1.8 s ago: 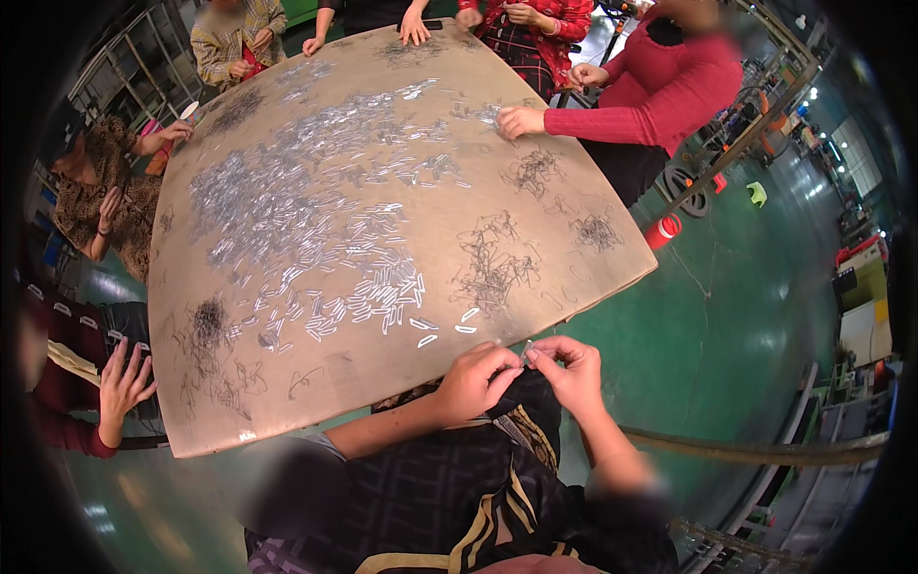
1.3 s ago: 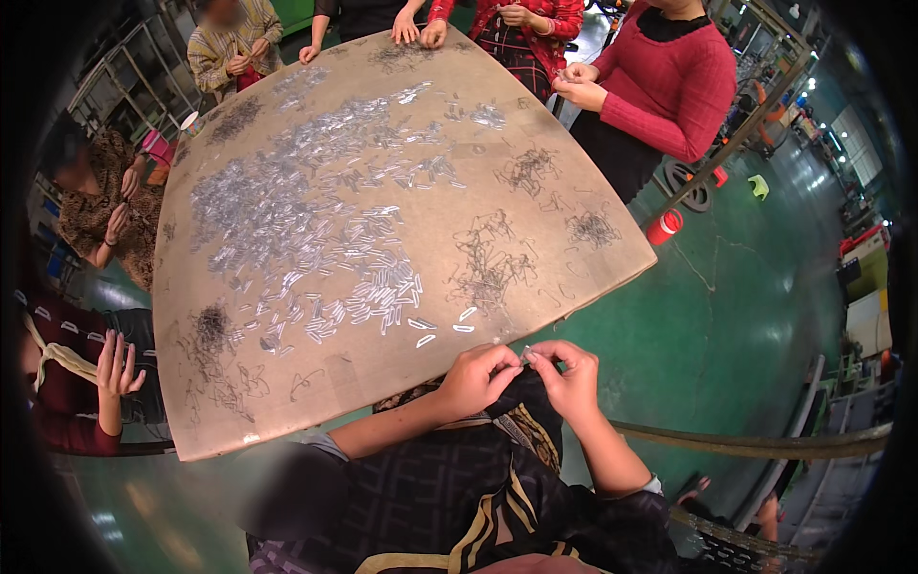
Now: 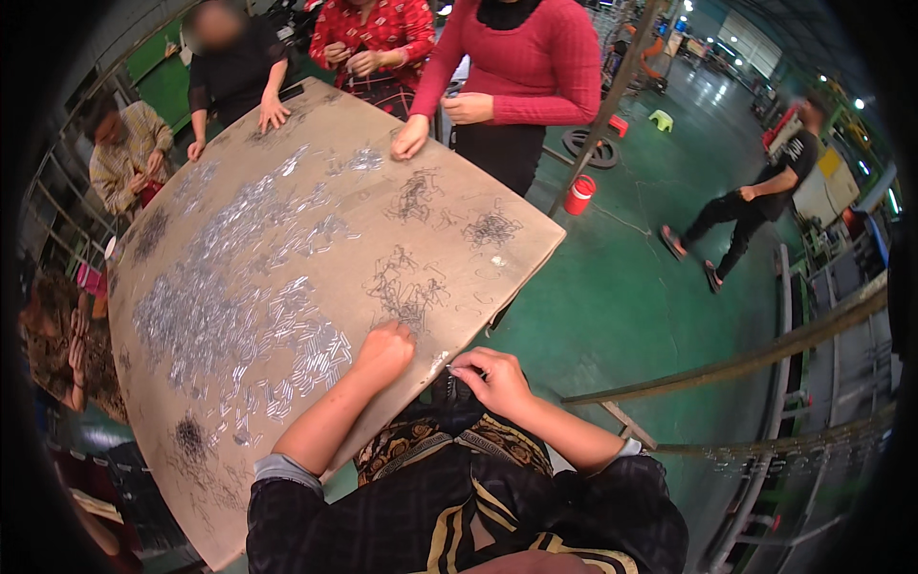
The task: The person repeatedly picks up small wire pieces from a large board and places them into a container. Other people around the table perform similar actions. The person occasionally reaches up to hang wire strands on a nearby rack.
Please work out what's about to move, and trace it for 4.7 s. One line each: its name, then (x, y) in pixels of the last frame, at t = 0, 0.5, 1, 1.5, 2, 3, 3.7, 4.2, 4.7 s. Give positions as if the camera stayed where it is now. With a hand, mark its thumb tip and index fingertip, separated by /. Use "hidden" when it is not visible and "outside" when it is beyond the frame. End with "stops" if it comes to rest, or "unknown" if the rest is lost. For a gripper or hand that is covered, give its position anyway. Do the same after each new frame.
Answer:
left hand: (404, 351)/(402, 348) (386, 335)/(384, 333) (390, 322)/(385, 321) (388, 300)/(389, 302) (385, 310)/(382, 310) (429, 261)/(432, 255) (417, 285)/(418, 283) (430, 262)/(429, 259) (441, 223)/(446, 223)

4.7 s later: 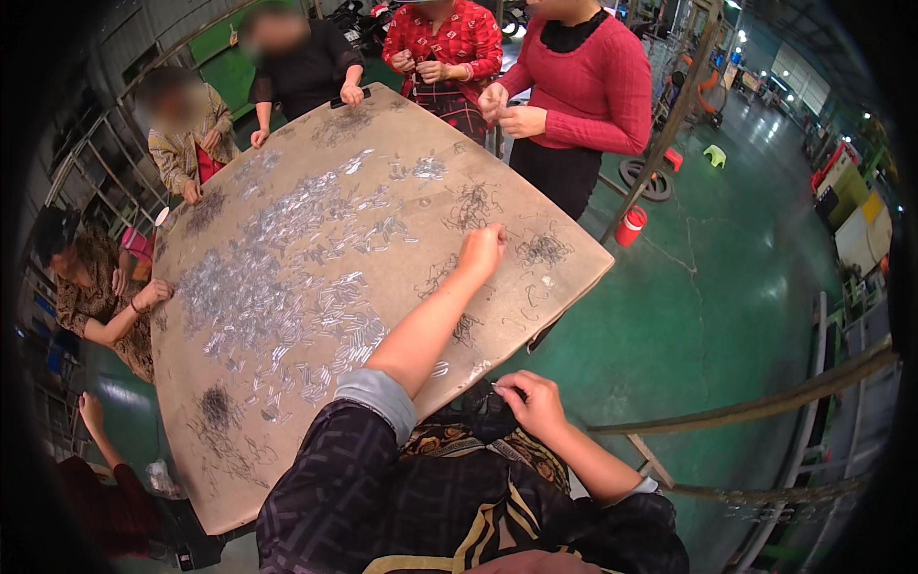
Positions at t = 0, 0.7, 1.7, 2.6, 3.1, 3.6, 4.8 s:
chain of wire hooks and metal clips: (492, 386) (493, 386) (483, 393) (482, 399) (479, 409) (477, 408) (494, 377)
left hand: (498, 238)/(502, 239) (491, 287)/(490, 287) (477, 387)/(474, 389) (476, 400)/(474, 396) (477, 408)/(474, 403) (474, 409)/(471, 403) (432, 355)/(429, 354)
right hand: (499, 390)/(501, 385) (498, 388)/(501, 385) (490, 396)/(489, 390) (488, 404)/(489, 398) (456, 375)/(446, 361) (448, 366)/(446, 362) (498, 376)/(497, 367)

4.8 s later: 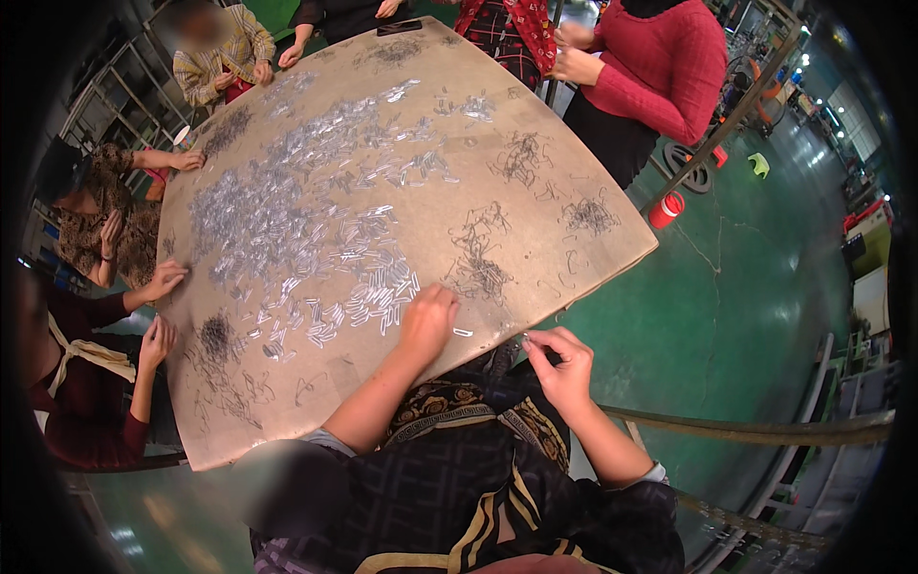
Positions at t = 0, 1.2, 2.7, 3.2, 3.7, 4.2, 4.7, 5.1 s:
chain of wire hooks and metal clips: (524, 344) (510, 347) (504, 379) (503, 348) (503, 349) (507, 349) (503, 351) (496, 352)
silver oblong metal clip: (462, 331) hidden (464, 324) (504, 339) hidden hidden hidden hidden
left hand: (457, 306)/(453, 304) (500, 348)/(498, 341) (499, 382)/(500, 380) (496, 358)/(495, 352) (492, 362)/(490, 356) (466, 309)/(461, 305) (466, 296)/(465, 292) (487, 348)/(486, 343)
right hand: (528, 344)/(528, 333) (518, 349)/(525, 320) (475, 334)/(473, 330) (510, 345)/(509, 338) (511, 354)/(511, 348) (515, 353)/(514, 349) (511, 356)/(510, 350) (506, 358)/(505, 352)

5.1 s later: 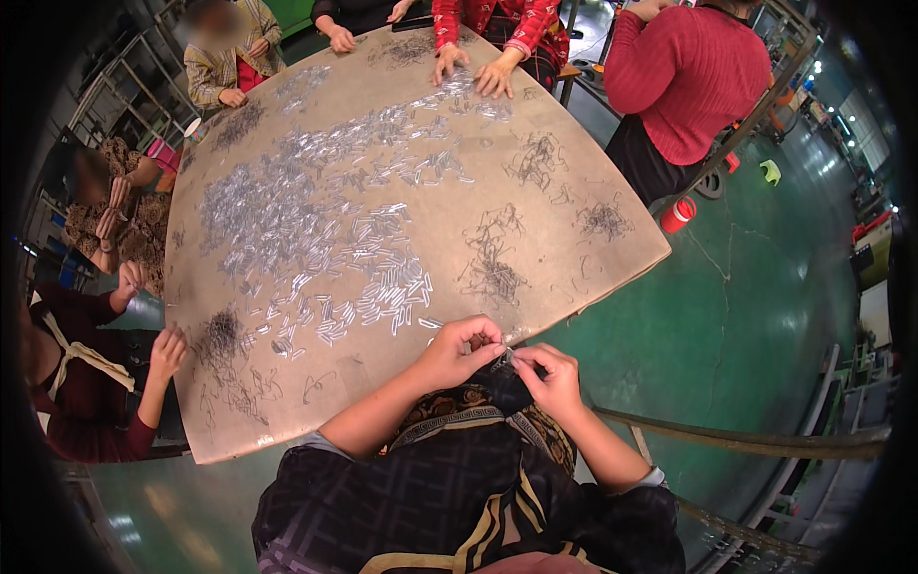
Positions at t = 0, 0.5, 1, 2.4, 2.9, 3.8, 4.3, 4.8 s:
left hand: (499, 352)/(498, 347) (499, 355)/(497, 351) (502, 368)/(501, 366) (514, 367)/(513, 361) (512, 371)/(510, 362) (478, 291)/(483, 287) (467, 288)/(466, 286) (465, 296)/(466, 290)

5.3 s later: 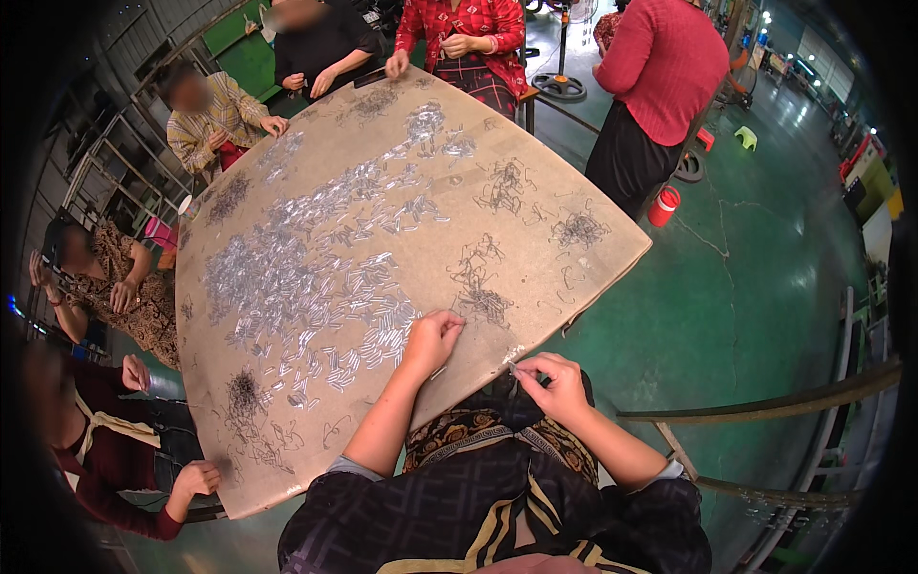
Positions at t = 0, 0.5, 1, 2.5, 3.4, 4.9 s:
chain of wire hooks and metal clips: (512, 372) (512, 372) (512, 372) (533, 355) (644, 309) hidden
left hand: (457, 328)/(459, 321) (454, 327)/(463, 313) (466, 329)/(464, 328) (530, 353)/(526, 349) (519, 342)/(521, 340) (511, 339)/(512, 340)
right hand: (518, 374)/(519, 369) (518, 375)/(519, 370) (518, 375)/(519, 371) (530, 362)/(532, 350) (692, 270)/(695, 268) unknown

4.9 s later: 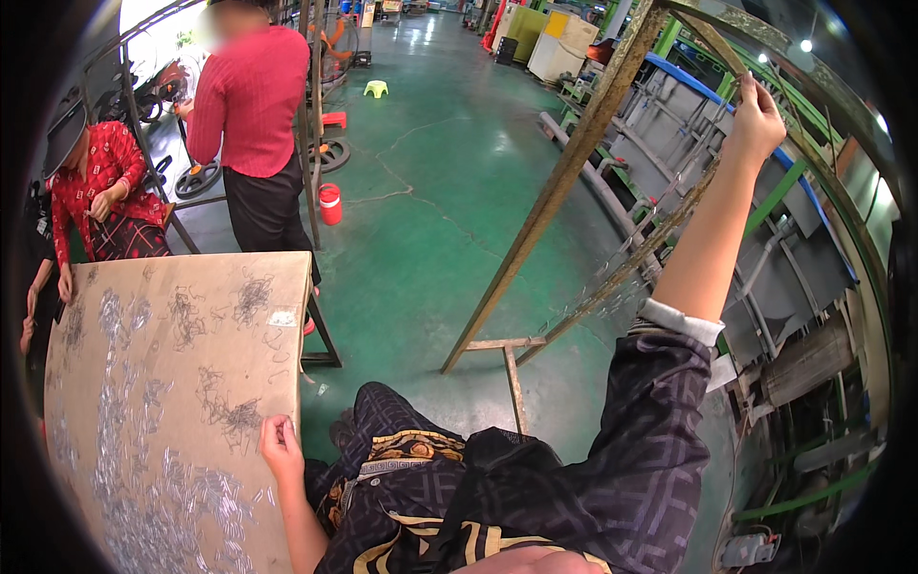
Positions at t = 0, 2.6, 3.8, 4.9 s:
silver oblong metal clip: hidden hidden (264, 505) (241, 499)
left hand: (284, 424)/(285, 423) (259, 440)/(255, 439) (251, 494)/(251, 498) (242, 496)/(239, 497)
right hand: (748, 70)/(745, 74) (540, 115)/(528, 98) (285, 493)/(277, 490) (261, 478)/(254, 473)

